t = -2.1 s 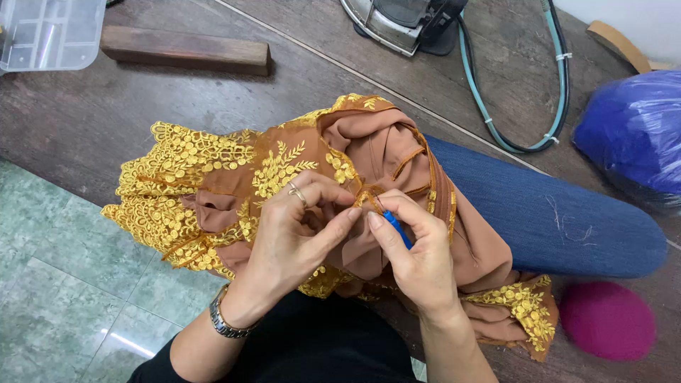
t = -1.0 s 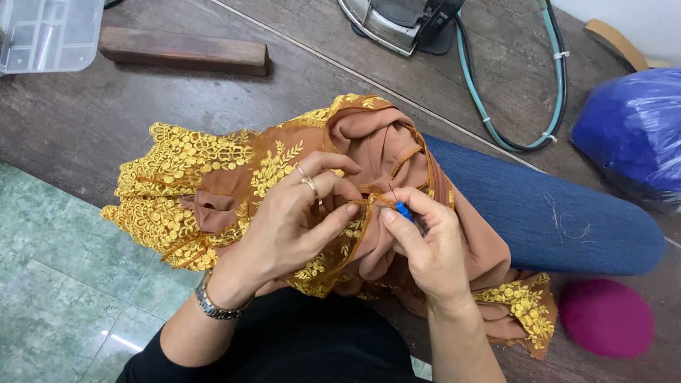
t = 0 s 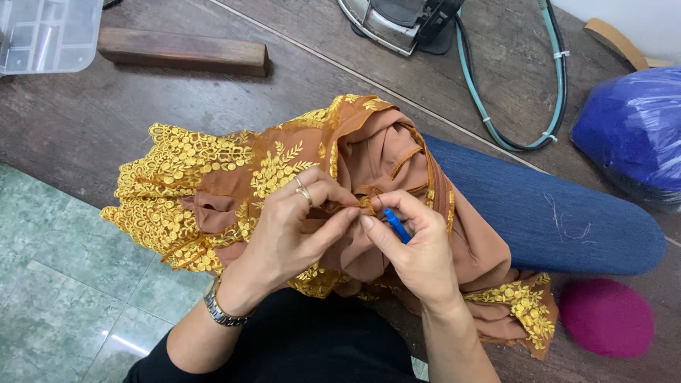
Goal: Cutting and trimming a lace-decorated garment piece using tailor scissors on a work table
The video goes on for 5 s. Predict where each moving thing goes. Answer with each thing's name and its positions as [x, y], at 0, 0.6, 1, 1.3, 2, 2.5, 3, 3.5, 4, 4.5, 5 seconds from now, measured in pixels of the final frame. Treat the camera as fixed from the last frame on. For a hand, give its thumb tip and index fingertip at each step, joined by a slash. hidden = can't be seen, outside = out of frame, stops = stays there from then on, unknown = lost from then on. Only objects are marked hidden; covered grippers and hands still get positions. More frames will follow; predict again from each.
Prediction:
blue seam ripper: [395, 222] [393, 218] [407, 222] [398, 236] [403, 210] [406, 256] [399, 257] [397, 255] [394, 257] [404, 261] [399, 261]
left hand: [355, 209]/[354, 205] [344, 202]/[353, 208] [328, 189]/[310, 179] [363, 225]/[360, 236] [356, 212]/[348, 213] [354, 212]/[354, 212] [355, 213]/[355, 213] stops
right hand: [364, 221]/[371, 210] [358, 219]/[362, 213] [380, 209]/[378, 210] [372, 213]/[370, 216] [403, 210]/[381, 197] [376, 234]/[368, 206] [370, 236]/[362, 204] [368, 232]/[360, 203] [366, 233]/[361, 206] [374, 232]/[368, 207] [368, 237]/[362, 207]

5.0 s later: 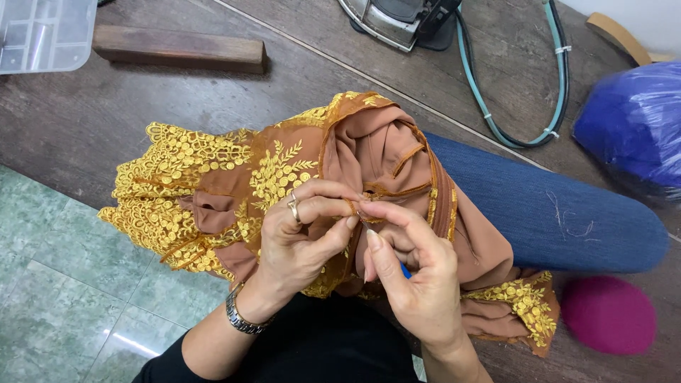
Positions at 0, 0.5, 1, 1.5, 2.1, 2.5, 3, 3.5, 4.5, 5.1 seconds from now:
blue seam ripper: [400, 263] [398, 263] [393, 264] [396, 266] [397, 256] [398, 249] [412, 237] [406, 269] [400, 266] [399, 267]
right hand: [369, 239]/[363, 208] [367, 237]/[359, 207] [368, 235]/[369, 214] [369, 236]/[367, 211] [394, 227]/[375, 211] [365, 236]/[377, 213] [387, 221]/[395, 224] [376, 241]/[366, 207] stops

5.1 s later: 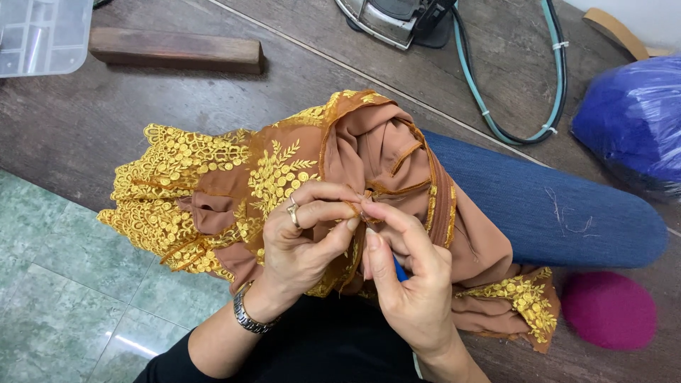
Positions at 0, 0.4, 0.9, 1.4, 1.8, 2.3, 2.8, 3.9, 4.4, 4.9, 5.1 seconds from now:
blue seam ripper: [397, 265] [396, 264] [394, 264] [394, 265] [396, 242] [398, 213] [401, 240] hidden [407, 263] stops
right hand: [370, 237]/[366, 205] [371, 238]/[365, 208] [370, 237]/[368, 209] [372, 231]/[370, 213] [369, 226]/[365, 215] [400, 214]/[385, 208] [368, 226]/[379, 222] [412, 227]/[386, 203] [378, 239]/[371, 206] stops

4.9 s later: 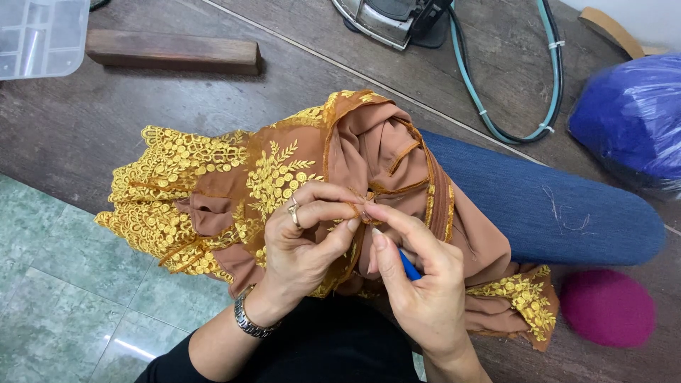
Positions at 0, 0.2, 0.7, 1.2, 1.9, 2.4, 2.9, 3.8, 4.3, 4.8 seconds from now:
blue seam ripper: [405, 262] [405, 261] [405, 260] [404, 260] [401, 257] [396, 256] [402, 245] [414, 224] [460, 208] [491, 198]
left hand: [356, 217]/[359, 217] [355, 218]/[360, 218] [356, 218]/[358, 218] [356, 218]/[358, 218] [357, 218]/[360, 218] [360, 221]/[363, 221] [358, 219]/[358, 222] [364, 224]/[369, 226] [356, 217]/[359, 219] [344, 207]/[346, 207]
right hand: [376, 237]/[368, 206] [375, 237]/[367, 207] [375, 238]/[368, 208] [373, 237]/[366, 209] [371, 235]/[367, 210] [371, 230]/[372, 215] [399, 206]/[389, 205] [388, 213]/[398, 229] [439, 192]/[443, 214] [473, 176]/[449, 194]

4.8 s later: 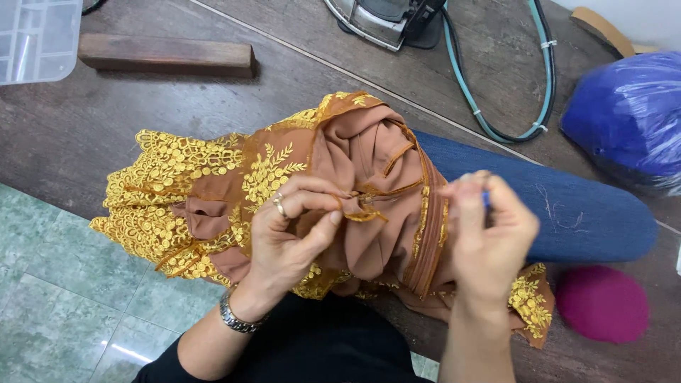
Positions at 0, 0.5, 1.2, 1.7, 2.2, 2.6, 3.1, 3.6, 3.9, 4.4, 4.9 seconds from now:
blue seam ripper: [485, 198] [466, 203] [472, 203] [469, 202] [457, 204] [454, 206] [455, 207] [455, 218] [496, 198] [507, 202] [504, 241]
left hand: [340, 209]/[342, 209] [286, 188]/[295, 193] [273, 193]/[263, 164] [271, 196]/[280, 173] [265, 202]/[260, 150] [274, 186]/[249, 123] [290, 247]/[280, 238] [284, 246]/[278, 235] [296, 231]/[294, 226] [330, 234]/[323, 230] [381, 192]/[392, 181]
right hand: [467, 177]/[443, 195] [444, 179]/[429, 187] [437, 187]/[443, 176] [432, 193]/[447, 173] [416, 201]/[438, 176] [423, 198]/[435, 180] [425, 200]/[431, 200] [419, 219]/[425, 210] [465, 190]/[470, 187] [477, 183]/[484, 176] [474, 226]/[474, 216]

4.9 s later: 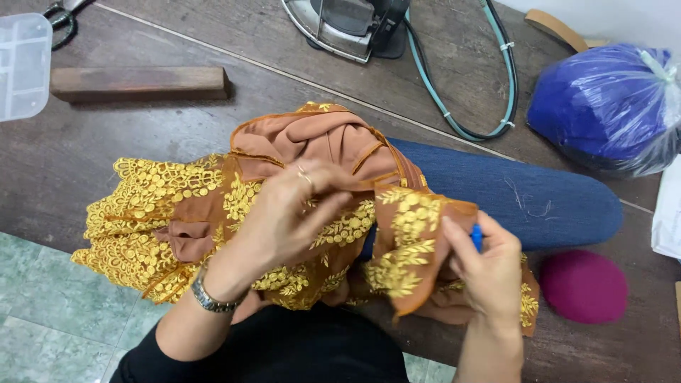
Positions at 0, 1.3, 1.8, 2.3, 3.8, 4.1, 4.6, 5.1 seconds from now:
blue seam ripper: [476, 234] [462, 206] [458, 182] [465, 254] [505, 186] [489, 178] [496, 169] [494, 158]
left hand: [351, 198]/[360, 187] [343, 191]/[352, 175] [328, 182]/[337, 166] [323, 204]/[326, 174] [332, 230]/[338, 212] [324, 232]/[324, 216] [379, 268]/[391, 211] [352, 131]/[329, 124]
right hand: [447, 222]/[446, 213] [439, 201]/[433, 197] [446, 177]/[433, 176] [426, 246]/[438, 225] [474, 178]/[480, 175] [463, 181]/[465, 180] [471, 166]/[476, 172] [473, 153]/[476, 152]

